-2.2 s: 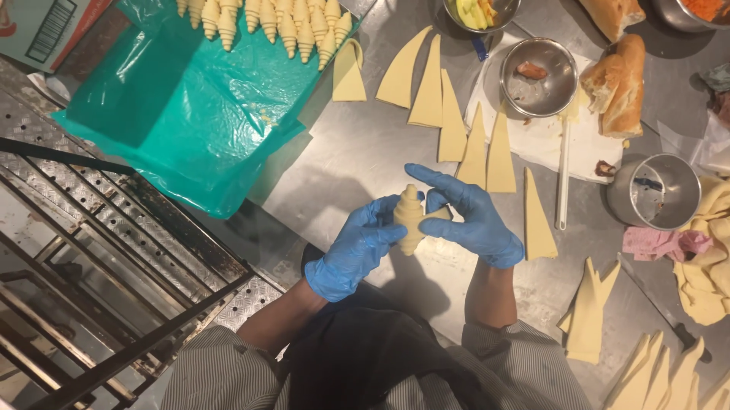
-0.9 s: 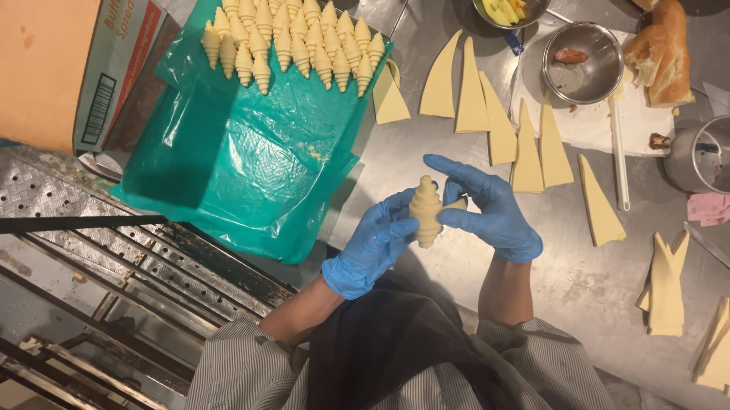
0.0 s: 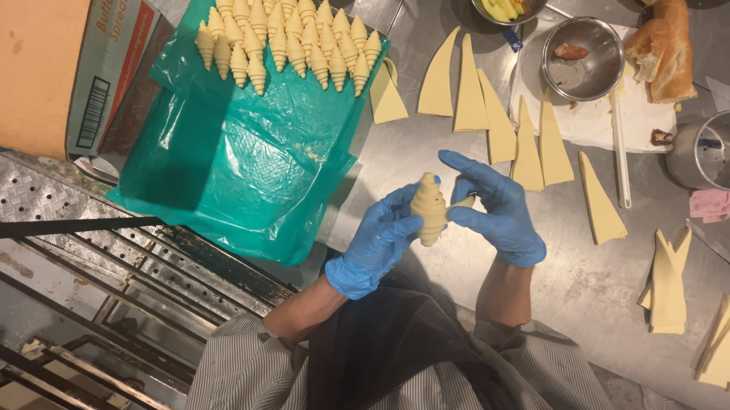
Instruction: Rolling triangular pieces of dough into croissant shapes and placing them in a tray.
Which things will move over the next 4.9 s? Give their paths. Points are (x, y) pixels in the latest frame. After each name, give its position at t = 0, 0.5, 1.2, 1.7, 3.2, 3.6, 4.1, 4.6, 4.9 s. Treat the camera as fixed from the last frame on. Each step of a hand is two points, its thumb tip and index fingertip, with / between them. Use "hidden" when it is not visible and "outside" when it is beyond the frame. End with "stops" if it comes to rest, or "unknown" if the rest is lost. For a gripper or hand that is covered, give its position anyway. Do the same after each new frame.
rolled dough croissant: (429, 208) (434, 211) (435, 206) (436, 204) (270, 55) (277, 51) (290, 66) stops
croissant dough piece: (387, 96) (387, 96) (387, 96) (387, 96) (387, 96) (387, 96) (388, 87) (401, 101) (420, 147)
left hand: (416, 221)/(425, 189) (422, 226)/(432, 194) (426, 223)/(434, 189) (424, 221)/(429, 186) (284, 65)/(262, 56) (289, 64)/(268, 57) (319, 142)/(319, 138) (387, 178)/(390, 173) (412, 169)/(426, 169)
right hand: (445, 217)/(447, 157) (448, 220)/(453, 158) (452, 214)/(460, 155) (456, 204)/(463, 151) (443, 145)/(443, 132) (431, 138)/(436, 128) (388, 102)/(406, 93) (420, 115)/(418, 114) (442, 159)/(436, 157)

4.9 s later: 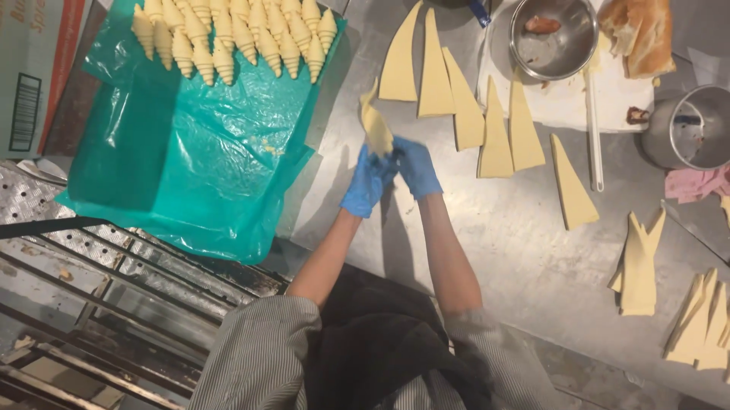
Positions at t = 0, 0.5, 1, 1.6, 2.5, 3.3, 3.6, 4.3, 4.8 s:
croissant dough piece: (375, 125) (407, 216) (414, 219) (433, 252) (433, 209) (429, 205) (438, 194) (444, 165) (449, 186)
left hand: (367, 150)/(384, 149) (406, 218)/(406, 207) (421, 246)/(420, 234) (440, 264)/(440, 248) (422, 244)/(427, 239) (431, 272)/(432, 236) (430, 270)/(435, 239) (430, 270)/(437, 241) (438, 261)/(429, 221)
right hand: (396, 138)/(390, 136) (418, 185)/(394, 196) (413, 168)/(406, 172) unknown

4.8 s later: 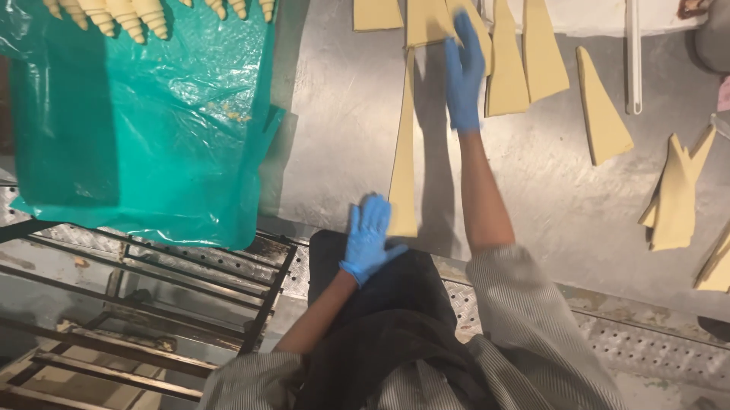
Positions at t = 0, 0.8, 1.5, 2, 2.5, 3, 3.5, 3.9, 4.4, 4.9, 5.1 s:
croissant dough piece: (404, 171) (404, 171) (396, 168) (394, 163) (393, 159) (392, 159) (391, 176) (390, 172) (393, 168) (391, 176) (390, 177)
left hand: (405, 246)/(390, 203) (392, 238)/(373, 192) (389, 246)/(391, 204) (395, 241)/(392, 202) (393, 238)/(391, 200) (398, 241)/(393, 197) (387, 220)/(392, 205) (388, 212)/(392, 202) stops
right hand: (445, 45)/(455, 20) (401, 241)/(423, 208) (385, 241)/(397, 206) (383, 239)/(397, 203) (385, 234)/(397, 200) (387, 231)/(398, 198) (398, 226)/(398, 216) (397, 219)/(395, 207) (395, 217)/(395, 200) stops

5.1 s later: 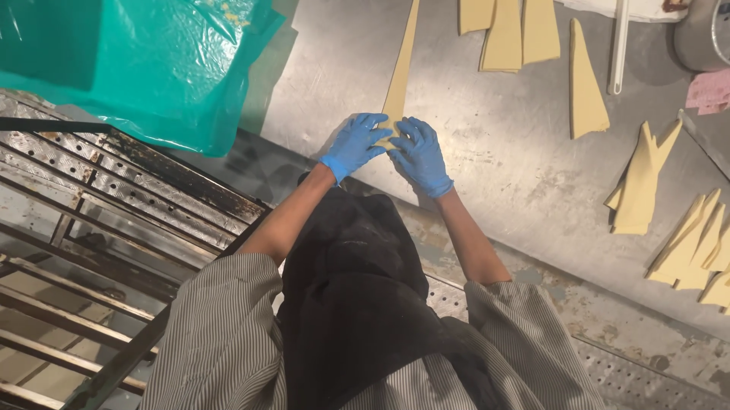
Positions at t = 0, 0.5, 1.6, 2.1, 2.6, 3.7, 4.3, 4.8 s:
croissant dough piece: (395, 102) (396, 103) (406, 137) (415, 128) (365, 94) (238, 54) (273, 60) (279, 60)
left hand: (383, 151)/(388, 142) (385, 149)/(389, 138) (387, 131)/(399, 114) (403, 135)/(410, 98) (354, 110)/(360, 68) (228, 74)/(247, 29) (261, 83)/(276, 36) (271, 82)/(287, 33)
right hand: (390, 155)/(392, 139) (390, 154)/(395, 136) (398, 149)/(401, 78) (417, 143)/(398, 51) (376, 111)/(337, 20) (237, 80)/outside (278, 83)/outside (288, 80)/outside

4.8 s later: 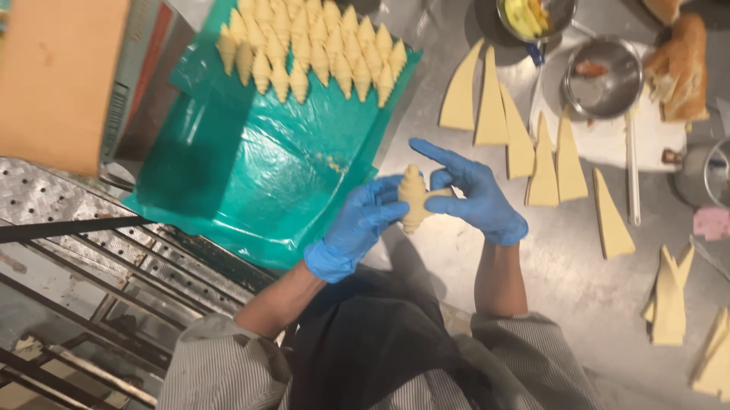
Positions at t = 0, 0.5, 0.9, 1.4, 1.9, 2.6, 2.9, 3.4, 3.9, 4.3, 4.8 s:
croissant dough piece: (412, 198) (402, 197) (410, 196) (405, 200) (423, 204) (436, 207) (447, 208) (447, 208) (447, 209) (446, 207) (439, 203)
left hand: (402, 210)/(411, 181) (399, 211)/(409, 183) (401, 210)/(409, 179) (401, 216)/(408, 187) (414, 221)/(422, 191) (423, 221)/(432, 192) (430, 221)/(439, 190) (433, 222)/(439, 192) (432, 222)/(439, 190) (432, 222)/(437, 189) (427, 218)/(435, 189)
right hand: (424, 212)/(412, 148) (420, 209)/(407, 149) (420, 210)/(408, 148) (419, 212)/(407, 152) (434, 215)/(426, 156) (446, 220)/(443, 164) (456, 221)/(456, 162) (454, 224)/(458, 163) (456, 225)/(461, 161) (456, 220)/(466, 159) (450, 217)/(462, 158)

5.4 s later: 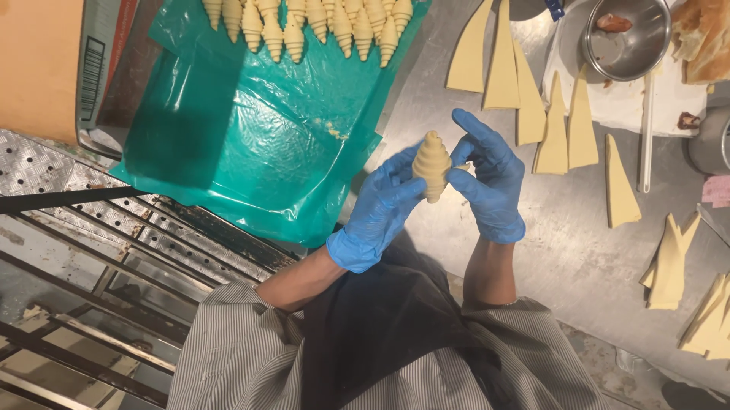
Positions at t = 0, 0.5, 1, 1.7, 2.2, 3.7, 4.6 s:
croissant dough piece: (432, 165) (389, 144) (317, 70) (293, 33) (304, 43) stops
flat dough triangle: (469, 54) (469, 54) (469, 54) (469, 54) (469, 54) (501, 7) (440, 197)
left hand: (420, 185)/(422, 145) (361, 140)/(379, 121) (278, 62)/(282, 50) (278, 65)/(273, 35) (311, 123)/(307, 104) (447, 187)/(433, 163) (433, 213)/(438, 203)
right hand: (443, 176)/(462, 117) (389, 129)/(404, 78) (303, 51)/(306, 56) (270, 21)/(294, 20) (430, 77)/(460, 36) outside/(522, 9) (463, 167)/(449, 164)

